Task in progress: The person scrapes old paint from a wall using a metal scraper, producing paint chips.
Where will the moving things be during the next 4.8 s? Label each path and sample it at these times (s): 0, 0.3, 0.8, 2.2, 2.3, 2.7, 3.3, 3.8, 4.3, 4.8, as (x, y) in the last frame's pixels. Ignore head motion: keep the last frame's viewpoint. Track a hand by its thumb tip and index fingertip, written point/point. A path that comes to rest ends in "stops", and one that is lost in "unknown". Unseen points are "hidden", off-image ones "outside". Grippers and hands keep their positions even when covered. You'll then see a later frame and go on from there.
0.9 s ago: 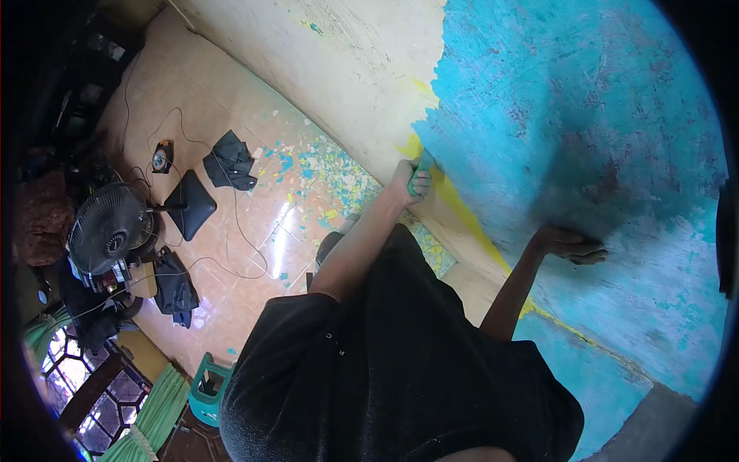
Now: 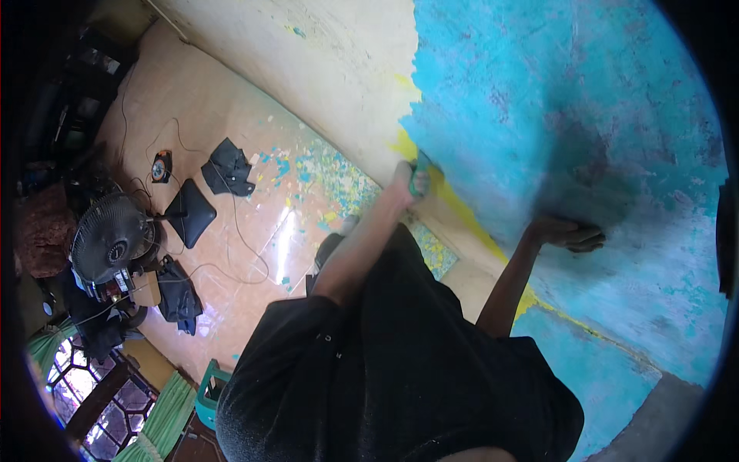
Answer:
metal scraper with green handle: (419, 169) (420, 172) (432, 184) (424, 135) (416, 126) (421, 125) (429, 128) (428, 122) (410, 108) (436, 139)
left hand: (416, 161)/(419, 171) (418, 164)/(423, 169) (430, 176)/(434, 182) (430, 153)/(422, 133) (425, 147)/(417, 131) (427, 140)/(420, 126) (424, 132)/(422, 120) (425, 133)/(424, 120) (413, 122)/(420, 121) (429, 147)/(429, 138)
right hand: (575, 226)/(599, 232) (573, 225)/(598, 231) (570, 226)/(596, 230) (567, 222)/(589, 228) stops

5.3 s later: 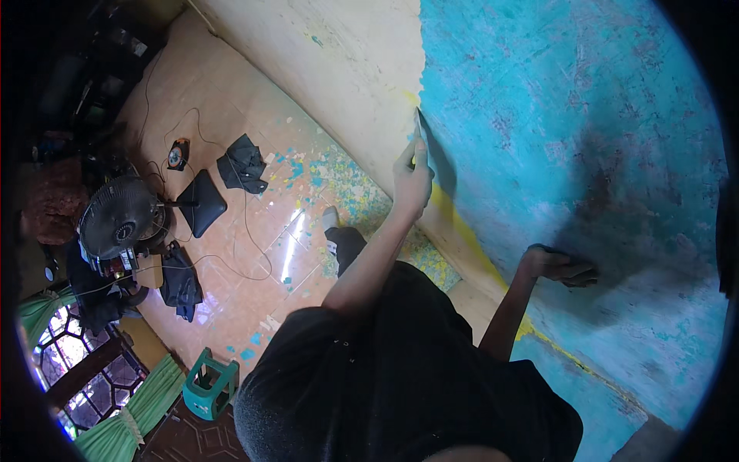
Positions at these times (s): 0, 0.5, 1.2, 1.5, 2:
metal scraper with green handle: (417, 129) (423, 144) (430, 159) (437, 166) (406, 129)
left hand: (421, 148)/(422, 140) (421, 153)/(424, 143) (425, 165)/(429, 159) (427, 174)/(430, 167) (412, 151)/(413, 141)

